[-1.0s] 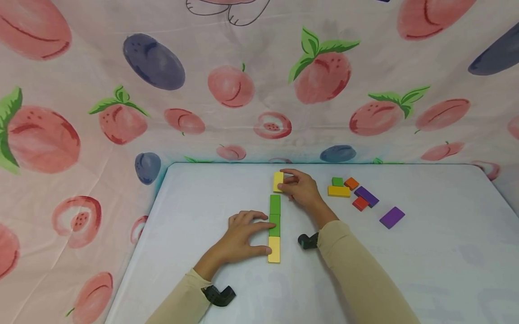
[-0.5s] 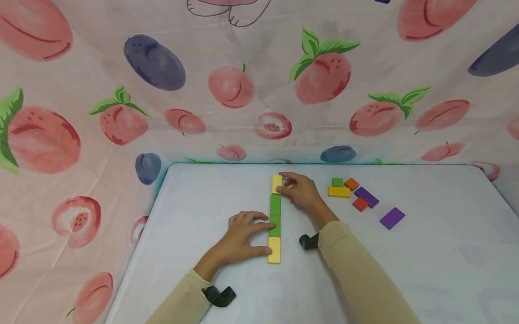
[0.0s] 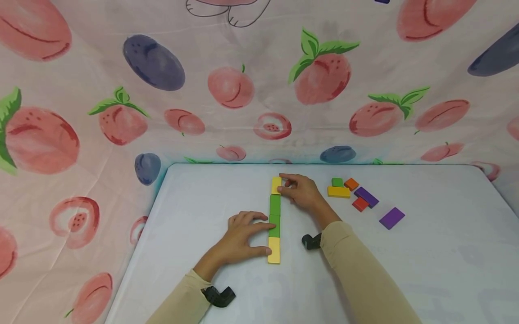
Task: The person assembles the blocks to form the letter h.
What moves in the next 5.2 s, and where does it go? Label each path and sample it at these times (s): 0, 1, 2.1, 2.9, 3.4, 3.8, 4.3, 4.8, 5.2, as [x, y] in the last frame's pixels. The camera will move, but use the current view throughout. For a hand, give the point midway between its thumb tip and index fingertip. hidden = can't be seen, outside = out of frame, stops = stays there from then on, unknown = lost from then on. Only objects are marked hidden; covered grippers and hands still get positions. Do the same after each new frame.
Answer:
right hand: [279, 182] [280, 183] [279, 184] [279, 184] [279, 185] [279, 185] [279, 185] [290, 183] [332, 182]

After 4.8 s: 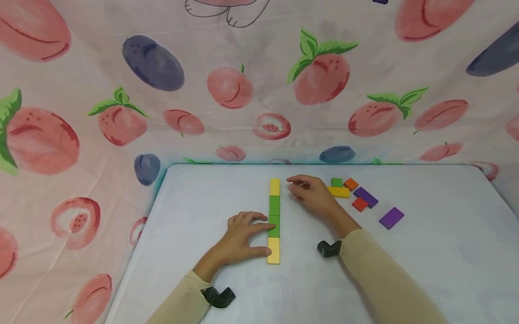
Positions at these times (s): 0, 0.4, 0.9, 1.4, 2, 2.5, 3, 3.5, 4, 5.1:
purple rectangular block: [391, 218] [391, 218] [391, 218] [391, 218] [391, 218] [388, 216] [383, 218] [368, 220] [350, 231] [330, 248]
right hand: [289, 183] [331, 182] [383, 205] [392, 214] [390, 215] [385, 212] [378, 211] [367, 213] [350, 224] [329, 243]

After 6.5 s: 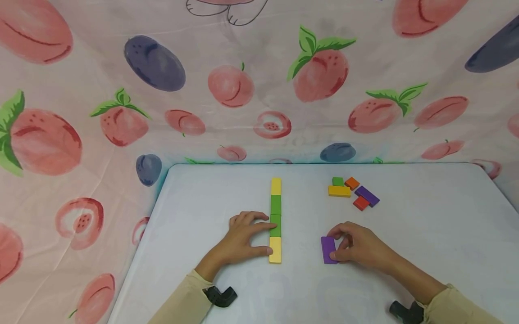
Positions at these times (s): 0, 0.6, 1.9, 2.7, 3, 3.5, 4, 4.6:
right hand: [330, 246] [330, 247] [335, 244] [335, 243] [335, 244] [335, 243] [336, 243] [341, 229]

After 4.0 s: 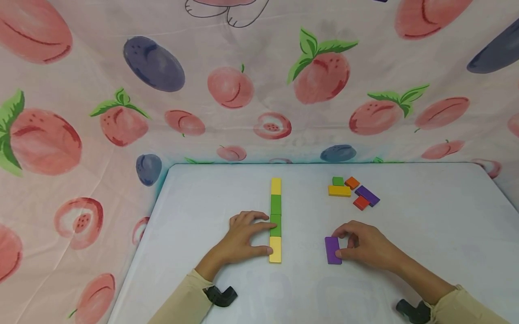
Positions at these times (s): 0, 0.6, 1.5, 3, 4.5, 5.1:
purple rectangular block: [367, 195] [367, 195] [367, 195] [369, 195] [348, 204] [336, 214]
right hand: [335, 244] [340, 230] [371, 189] [369, 189] [349, 199] [339, 209]

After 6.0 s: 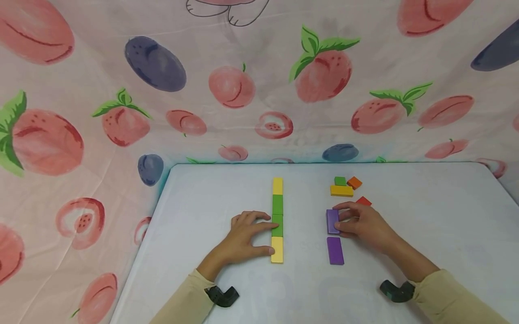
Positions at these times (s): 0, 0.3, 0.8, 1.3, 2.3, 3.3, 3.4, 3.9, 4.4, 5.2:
right hand: [334, 217] [334, 218] [335, 217] [335, 220] [334, 225] [333, 226] [333, 226] [333, 226] [331, 229] [333, 233]

